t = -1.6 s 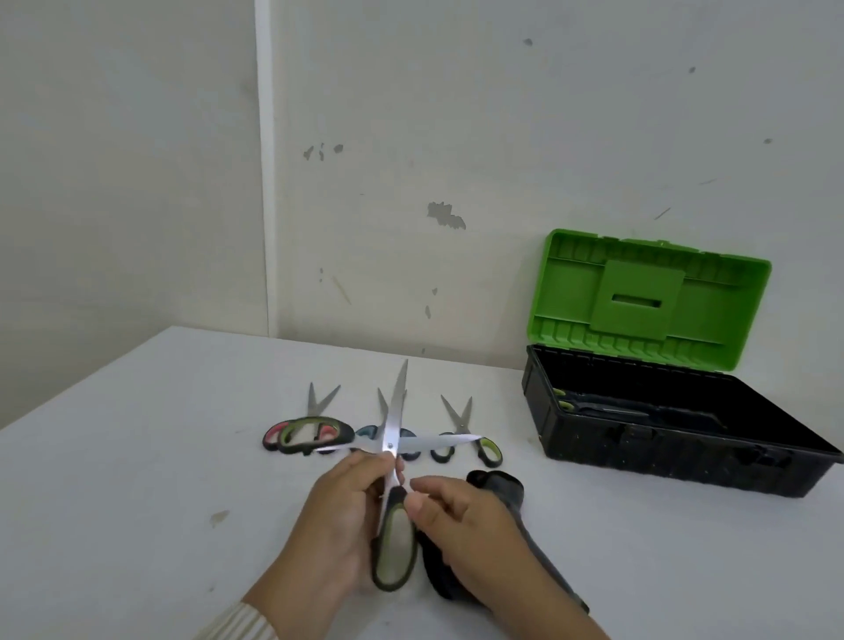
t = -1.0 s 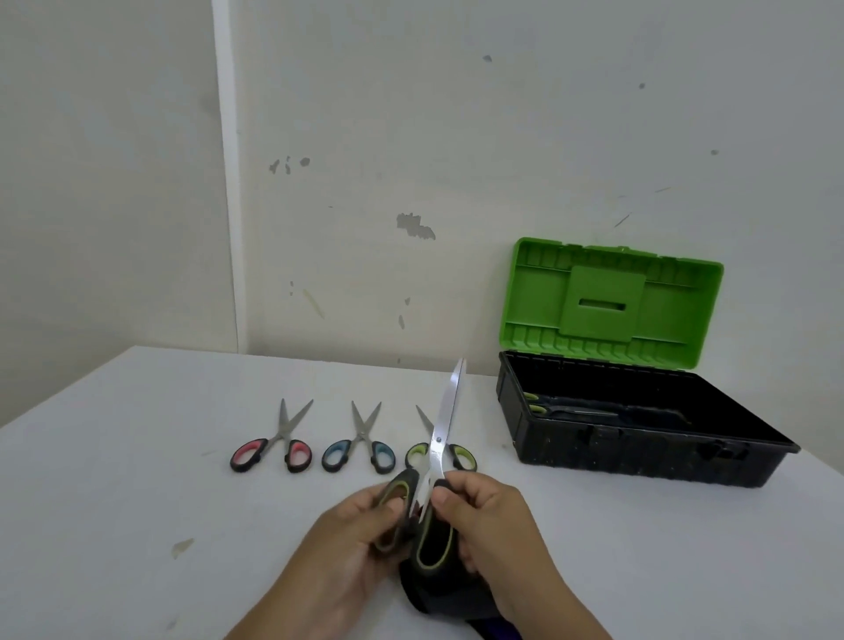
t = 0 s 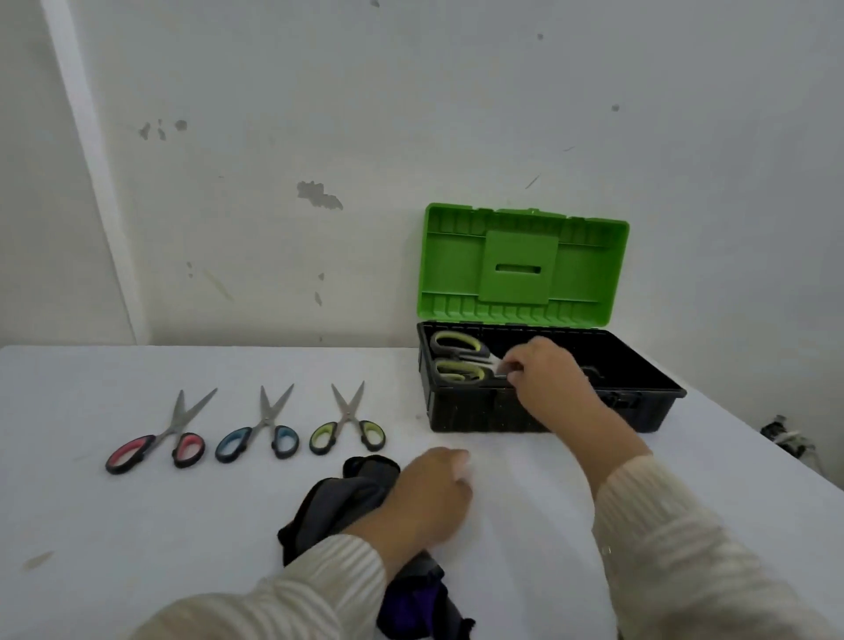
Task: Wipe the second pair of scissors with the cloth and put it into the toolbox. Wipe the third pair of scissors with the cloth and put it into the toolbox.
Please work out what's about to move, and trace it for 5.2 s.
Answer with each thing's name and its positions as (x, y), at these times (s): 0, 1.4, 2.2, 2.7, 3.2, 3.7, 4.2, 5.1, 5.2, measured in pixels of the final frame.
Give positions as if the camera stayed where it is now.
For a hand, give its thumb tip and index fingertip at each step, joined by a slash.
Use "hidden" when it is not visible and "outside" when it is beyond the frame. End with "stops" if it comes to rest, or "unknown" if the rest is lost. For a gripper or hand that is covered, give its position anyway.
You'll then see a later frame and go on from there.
large green-and-black scissors: (488, 366) (471, 377) stops
small green-and-black scissors: (348, 417) (348, 417) (229, 461) (284, 504) (290, 513) (292, 519) (294, 459) (302, 501) (296, 494)
purple and grey cloth: (363, 534) (355, 545) (351, 551) (334, 560) (346, 569) (387, 543) (364, 562) (366, 538) (358, 562)
left hand: (462, 468)/(460, 442) (344, 423)/(330, 414) (228, 475)/(235, 477) (296, 507)/(272, 529) (302, 514)/(269, 534) (302, 517)/(270, 539) (247, 477)/(256, 472) (287, 500)/(309, 496) (285, 502)/(309, 500)
right hand: (514, 372)/(502, 370) (319, 507)/(337, 481) (328, 490)/(318, 485) (294, 497)/(285, 491) (299, 493)/(293, 497) (381, 435)/(363, 433) (315, 482)/(319, 510) (352, 447)/(331, 431) (307, 495)/(280, 497)

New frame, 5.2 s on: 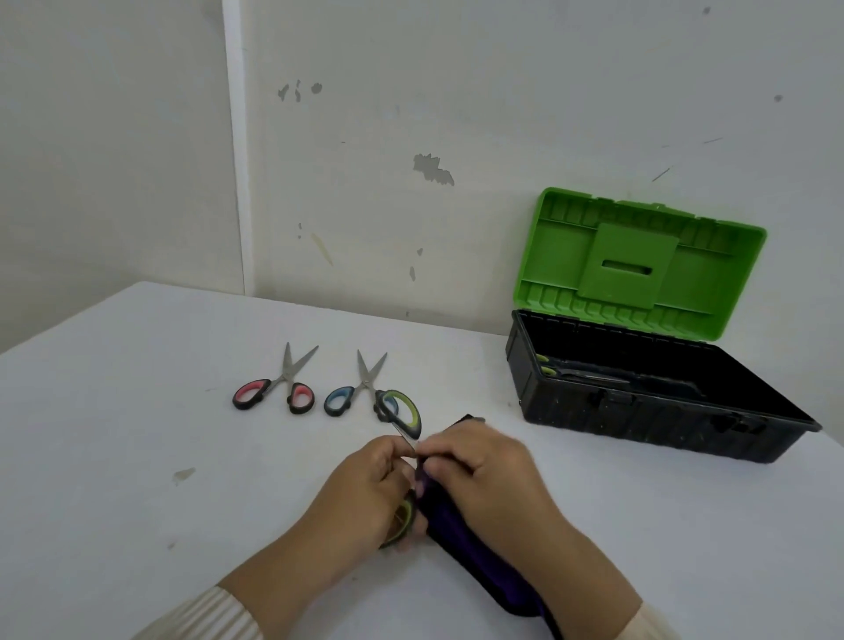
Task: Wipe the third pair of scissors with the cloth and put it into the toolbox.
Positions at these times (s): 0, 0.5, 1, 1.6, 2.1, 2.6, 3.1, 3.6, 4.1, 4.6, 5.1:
small green-and-black scissors: (418, 457) (421, 451) (398, 414) (405, 435) (424, 467) (426, 470) (427, 469) (417, 442) (391, 433) (399, 457) (398, 456)
purple and grey cloth: (477, 534) (470, 535) (482, 514) (480, 529) (471, 538) (471, 535) (473, 533) (475, 532) (479, 534) (464, 529) (450, 523)
left hand: (407, 462)/(430, 465) (408, 455)/(428, 462) (385, 422)/(404, 420) (397, 439)/(410, 461) (414, 463)/(410, 495) (418, 462)/(404, 492) (418, 461)/(396, 492) (390, 432)/(404, 447) (382, 423)/(397, 434) (397, 458)/(405, 480) (398, 457)/(399, 484)
right hand: (432, 460)/(408, 457) (431, 441)/(416, 441) (488, 420)/(476, 430) (448, 457)/(447, 478) (441, 451)/(427, 449) (442, 446)/(427, 436) (446, 437)/(430, 429) (437, 460)/(430, 473) (428, 470)/(413, 466) (421, 462)/(400, 465) (419, 464)/(400, 474)

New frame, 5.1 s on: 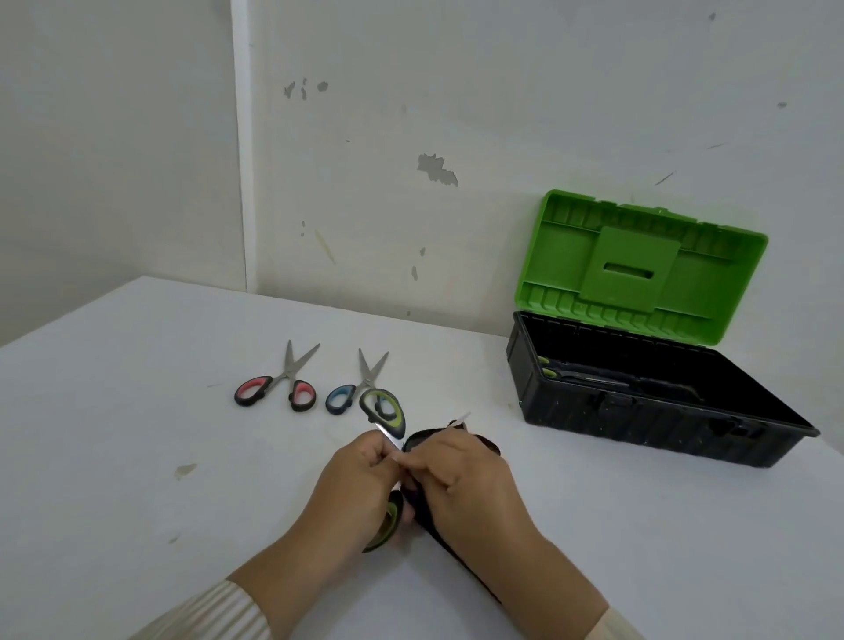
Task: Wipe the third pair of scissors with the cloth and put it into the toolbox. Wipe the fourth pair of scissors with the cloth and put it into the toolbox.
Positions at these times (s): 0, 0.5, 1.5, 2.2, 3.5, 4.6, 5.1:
small green-and-black scissors: (400, 454) (421, 465) (352, 401) (429, 413) (713, 336) hidden (666, 387)
purple and grey cloth: (451, 521) (492, 511) (451, 518) (471, 492) (471, 492) (471, 492) (458, 511)
left hand: (399, 455)/(400, 483) (406, 453)/(417, 477) (342, 406)/(356, 418) (391, 438)/(407, 430) (645, 486)/(613, 451) (592, 441)/(605, 433) (366, 394)/(360, 380)
right hand: (421, 462)/(402, 472) (520, 407)/(506, 398) (450, 444)/(432, 443) (442, 449)/(428, 456) (712, 337)/(708, 342) (648, 349)/(632, 343) (423, 479)/(433, 449)

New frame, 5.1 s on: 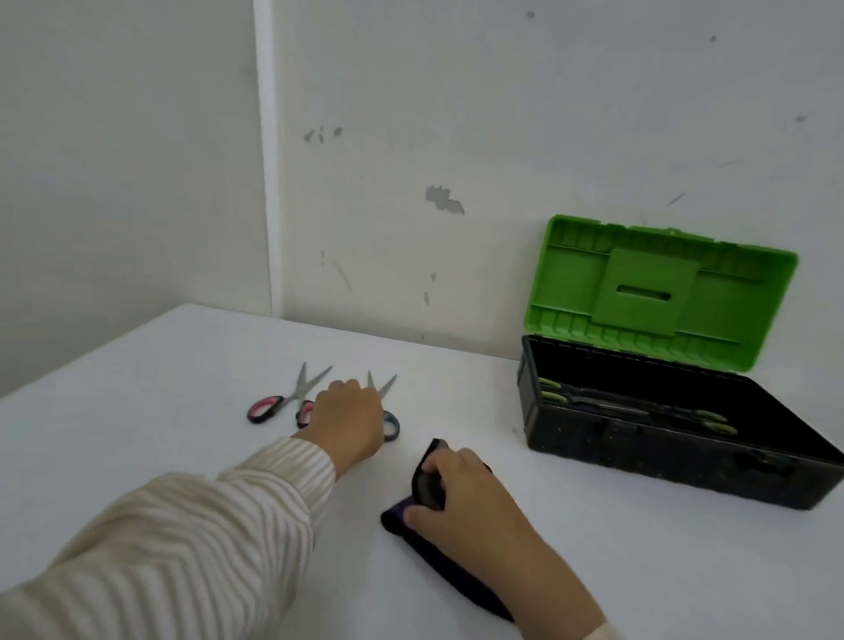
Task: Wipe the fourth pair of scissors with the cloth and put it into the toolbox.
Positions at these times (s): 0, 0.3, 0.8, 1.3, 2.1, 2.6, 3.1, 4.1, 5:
blue-and-black scissors: (374, 405) (380, 408) (373, 442) (393, 465) (415, 481) (413, 484) (401, 464) (412, 476) (419, 475)
purple and grey cloth: (442, 534) (442, 522) (432, 526) (472, 520) (450, 540) (469, 529) (454, 553) (473, 537) (486, 530)
left hand: (365, 415)/(362, 402) (357, 411)/(356, 407) (375, 480)/(383, 461) (383, 463)/(383, 485) (405, 475)/(386, 500) (405, 473)/(386, 498) (394, 459)/(395, 481) (402, 493)/(415, 491) (397, 493)/(413, 501)
right hand: (404, 500)/(419, 471) (455, 460)/(441, 447) (411, 463)/(414, 447) (490, 437)/(484, 398) (432, 458)/(417, 456) (468, 440)/(455, 432) (428, 475)/(410, 476) (464, 455)/(442, 444) (517, 431)/(503, 420)

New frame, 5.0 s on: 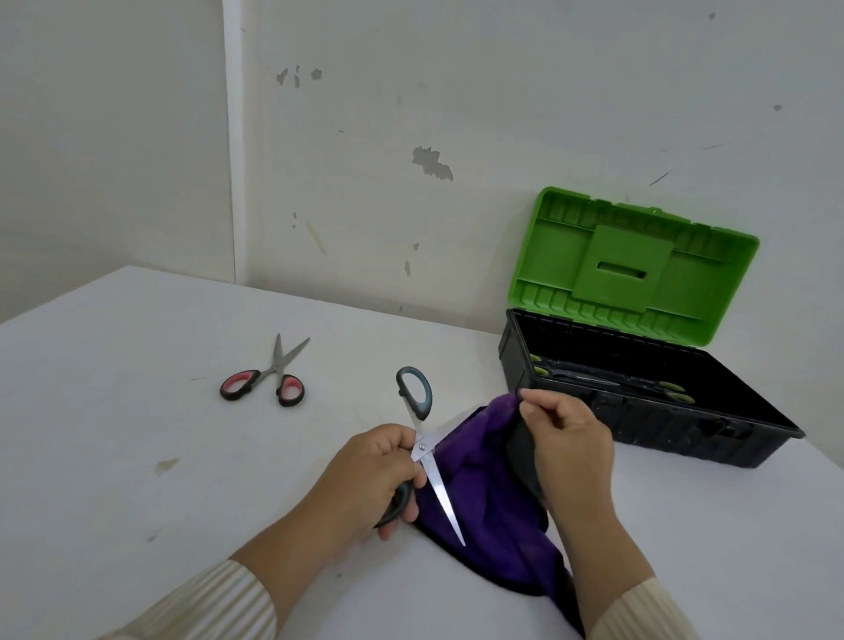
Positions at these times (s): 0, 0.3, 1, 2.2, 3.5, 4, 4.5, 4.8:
blue-and-black scissors: (423, 450) (414, 451) (408, 419) (419, 459) (390, 413) (424, 438) (420, 443) (423, 448)
purple and grey cloth: (491, 501) (462, 520) (479, 517) (452, 514) (473, 511) (471, 520) stops
left hand: (402, 470)/(420, 477) (401, 468)/(416, 473) (398, 424)/(381, 406) (412, 466)/(406, 486) (393, 420)/(410, 427) (414, 447)/(417, 480) stops
right hand: (522, 404)/(511, 393) (435, 446)/(417, 442) (458, 428)/(451, 456) (443, 437)/(424, 443) (447, 449)/(443, 458) (445, 444)/(427, 430) (436, 445)/(424, 445) (451, 429)/(440, 425)

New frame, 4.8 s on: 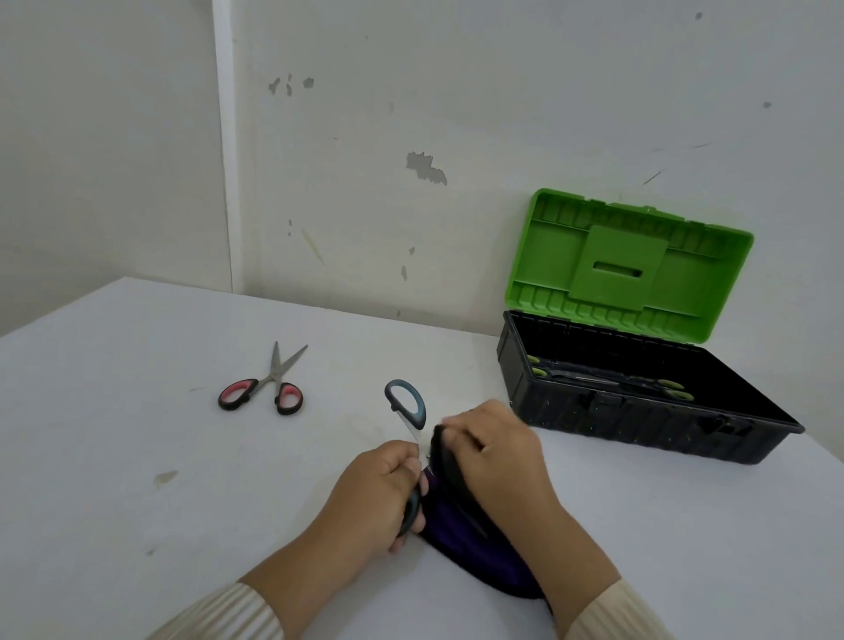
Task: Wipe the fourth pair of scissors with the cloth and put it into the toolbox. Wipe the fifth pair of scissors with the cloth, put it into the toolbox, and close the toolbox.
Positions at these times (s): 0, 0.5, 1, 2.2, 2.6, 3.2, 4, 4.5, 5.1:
blue-and-black scissors: (422, 454) (415, 443) (357, 404) (444, 405) (505, 414) (717, 351) hidden hidden hidden
purple and grey cloth: (471, 525) (457, 519) (470, 512) (475, 507) (475, 507) (475, 507) (475, 507) (475, 507) (438, 476)
left hand: (407, 456)/(420, 487) (403, 453)/(425, 473) (355, 411)/(372, 423) (423, 449)/(433, 429) (466, 464)/(474, 426) (632, 497)/(604, 457) (630, 483)/(605, 448) (379, 375)/(410, 357) (277, 392)/(265, 395)
right hand: (450, 434)/(439, 430) (426, 449)/(415, 443) (482, 451)/(464, 453) (456, 427)/(455, 405) (491, 403)/(490, 431) (707, 351)/(707, 357) (663, 357)/(652, 354) (457, 460)/(447, 455) (403, 474)/(394, 439)

